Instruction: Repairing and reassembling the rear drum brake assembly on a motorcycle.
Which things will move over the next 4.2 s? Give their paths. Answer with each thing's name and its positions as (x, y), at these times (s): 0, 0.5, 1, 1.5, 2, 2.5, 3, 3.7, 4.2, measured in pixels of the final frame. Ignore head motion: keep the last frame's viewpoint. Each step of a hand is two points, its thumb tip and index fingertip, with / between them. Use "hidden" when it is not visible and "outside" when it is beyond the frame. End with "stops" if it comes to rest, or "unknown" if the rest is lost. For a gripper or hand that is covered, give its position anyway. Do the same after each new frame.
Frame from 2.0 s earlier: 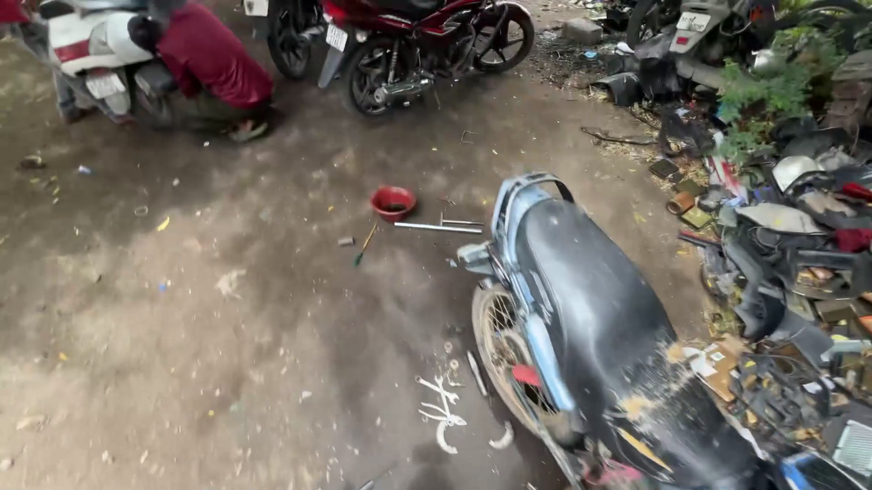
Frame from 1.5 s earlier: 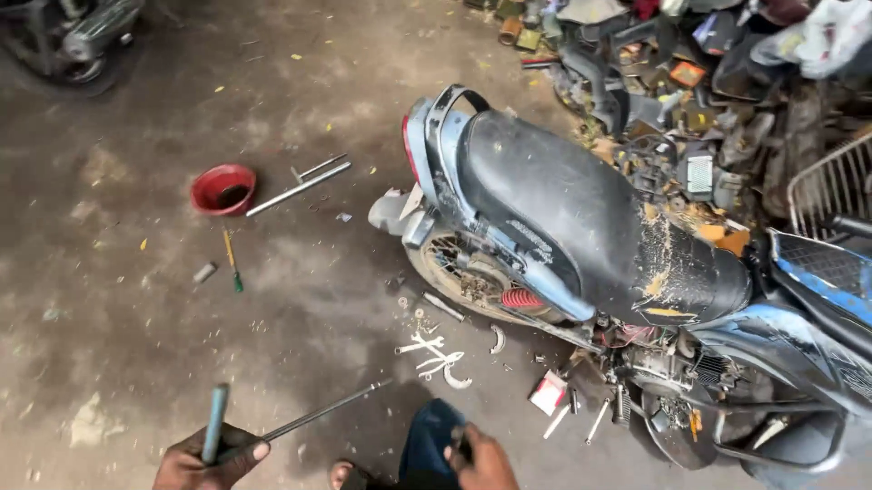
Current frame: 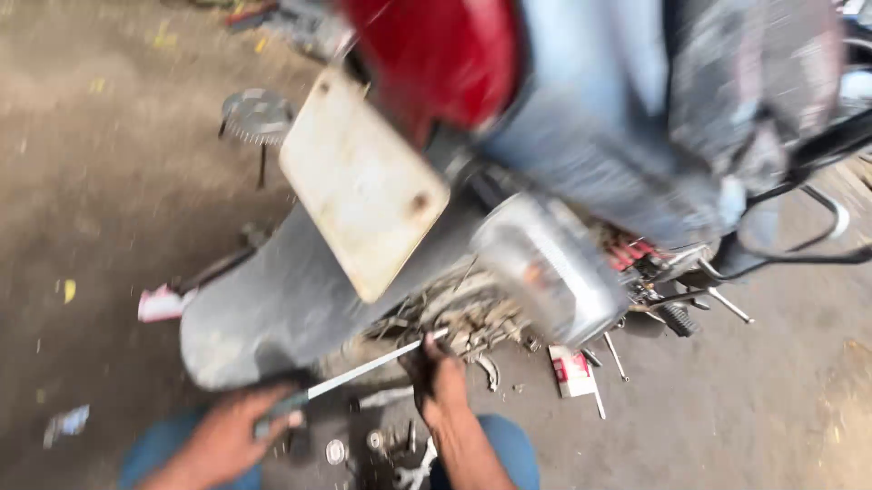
T-handle socket wrench: (341, 378) (341, 390) (339, 377) (330, 379) (312, 382) (368, 350) (306, 366) (315, 372) (328, 375)
left hand: (300, 416)/(303, 382) (304, 425)/(306, 396) (287, 416)/(292, 385) (285, 409)/(290, 380) (258, 371)/(268, 369) (220, 411)/(216, 386) (246, 439)/(239, 406) (245, 412)/(239, 381) (255, 387)/(263, 413)
right hand: (435, 330)/(428, 325) (429, 346)/(423, 340) (424, 345)/(417, 336) (429, 355)/(424, 346) (367, 414)/(380, 387) (265, 411)/(242, 387) (222, 420)/(219, 461) (450, 350)/(444, 326) (468, 337)/(461, 328)

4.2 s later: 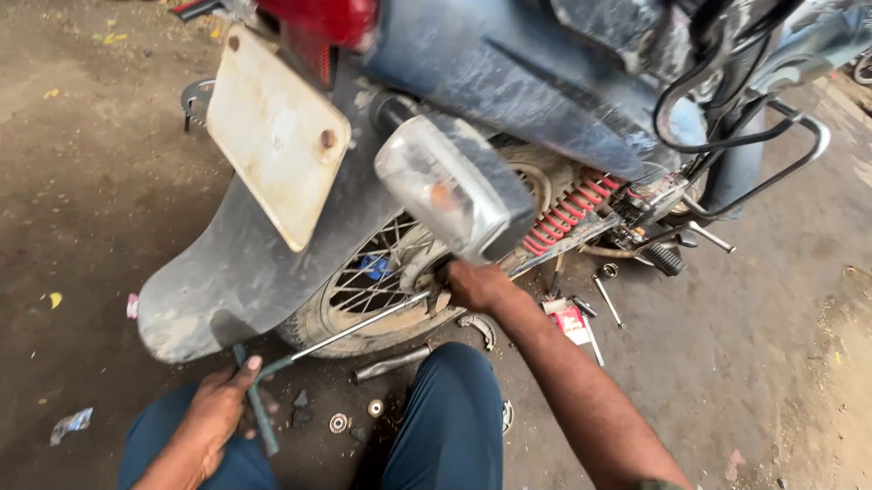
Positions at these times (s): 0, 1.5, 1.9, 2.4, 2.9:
T-handle socket wrench: (327, 342) (321, 337) (331, 340) (284, 359) (239, 429)
left hand: (257, 359)/(268, 384) (251, 395)/(243, 383) (261, 357)/(273, 378) (221, 386)/(221, 371) (203, 393)/(187, 396)

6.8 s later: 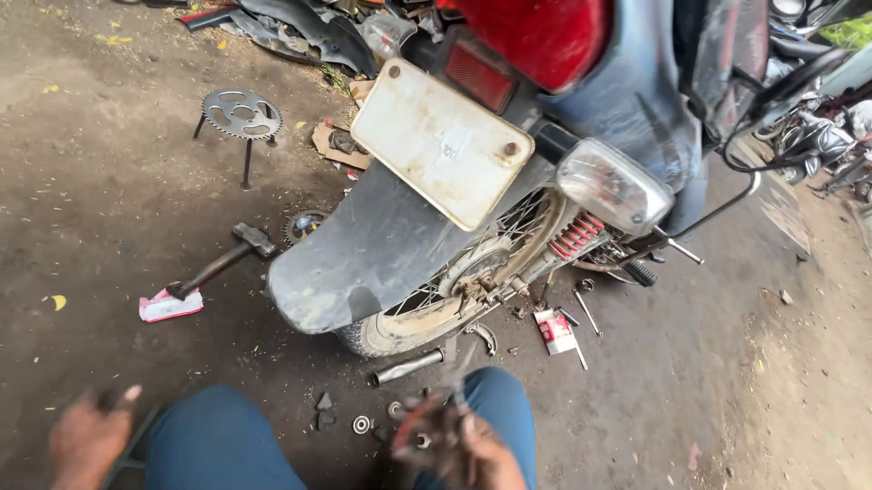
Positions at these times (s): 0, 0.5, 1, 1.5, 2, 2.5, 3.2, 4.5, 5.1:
T-handle socket wrench: (139, 438) (180, 429) (221, 421) (263, 412) (387, 364) (415, 338) (397, 330) (382, 327) (381, 329)
right hand: (467, 418)/(439, 408) (545, 298)/(538, 272) (532, 285)/(516, 263) (512, 289)/(507, 272) (523, 291)/(519, 273) (519, 285)/(518, 270) (516, 287)/(517, 272) (510, 281)/(509, 263) (510, 281)/(509, 266)

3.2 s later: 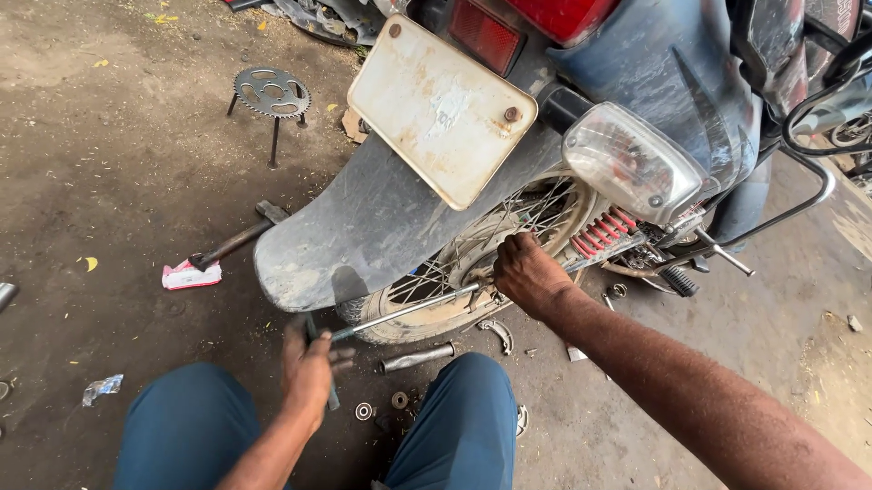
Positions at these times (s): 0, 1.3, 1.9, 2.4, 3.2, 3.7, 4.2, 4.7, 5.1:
T-handle socket wrench: (388, 316) (374, 312) (375, 314) (378, 313) (377, 313) (376, 312) (367, 397) stops
left hand: (321, 338)/(305, 331) (301, 327)/(300, 329) (291, 336)/(268, 315) (289, 334)/(278, 314) (295, 343)/(292, 314) (295, 347)/(290, 308) (309, 338)/(315, 317) (459, 290)/(456, 283) (470, 282)/(461, 283)

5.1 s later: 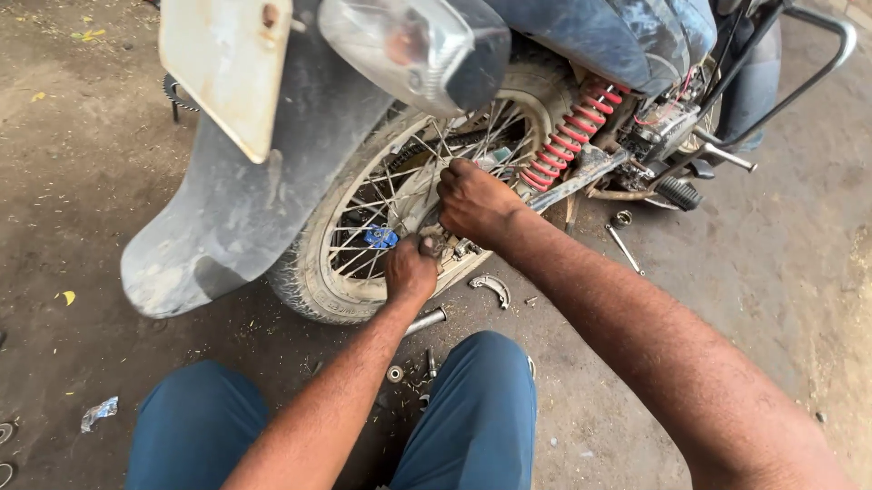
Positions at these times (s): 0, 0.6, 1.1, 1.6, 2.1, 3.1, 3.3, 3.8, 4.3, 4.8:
left hand: (437, 246)/(429, 249) (421, 232)/(420, 247) (423, 234)/(429, 255) (417, 234)/(417, 258) (430, 233)/(430, 257) (423, 230)/(428, 260) (428, 233)/(430, 256) (422, 233)/(424, 255) (421, 234)/(426, 246) (422, 240)/(427, 266)
right hand: (474, 221)/(480, 204) (469, 223)/(471, 205) (466, 217)/(471, 202) (471, 226)/(468, 207) (471, 223)/(454, 203) (476, 223)/(463, 201) (476, 223)/(462, 201) (476, 220)/(464, 202) (498, 220)/(480, 195) (580, 351)/(588, 335)

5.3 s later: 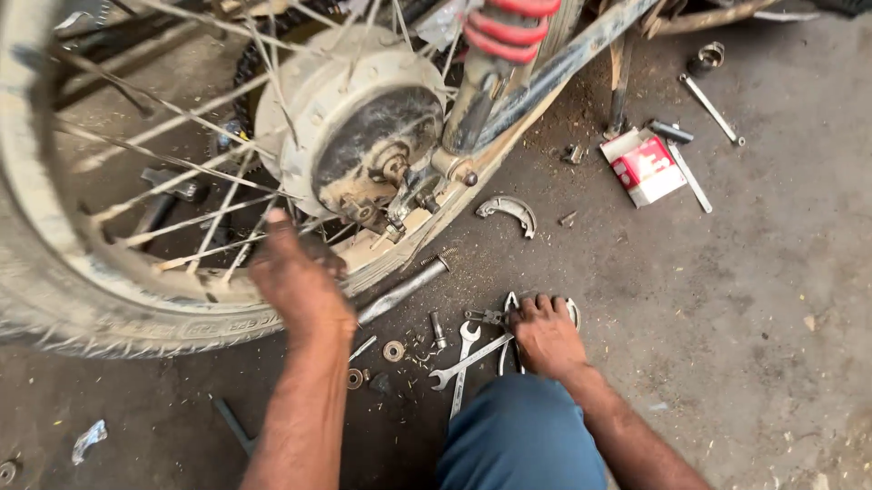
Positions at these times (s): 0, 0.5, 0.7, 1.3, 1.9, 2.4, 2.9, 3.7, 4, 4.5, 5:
red-handled long-nose pliers: (501, 318) (500, 281) (520, 330) (399, 177) (381, 162) (390, 154) hidden hidden (444, 181) (551, 370) hidden
left hand: (291, 210)/(318, 254) (417, 342)/(407, 338) (416, 323)/(406, 322) (403, 217)/(394, 200) (417, 216)/(387, 188) (411, 219)/(384, 176) (414, 228)/(404, 202) (406, 228)/(400, 207) (384, 225)/(377, 200) (373, 207)/(377, 213) (374, 227)/(367, 208)
right hand: (522, 335)/(520, 317) (528, 319)/(513, 290) (546, 359)/(529, 328) (427, 200)/(441, 167) (360, 200)/(390, 174) (405, 164)/(429, 151) (448, 147)/(445, 121) (400, 197)/(411, 151) (490, 245)/(493, 203) (585, 370)/(573, 365) (433, 193)/(435, 200)

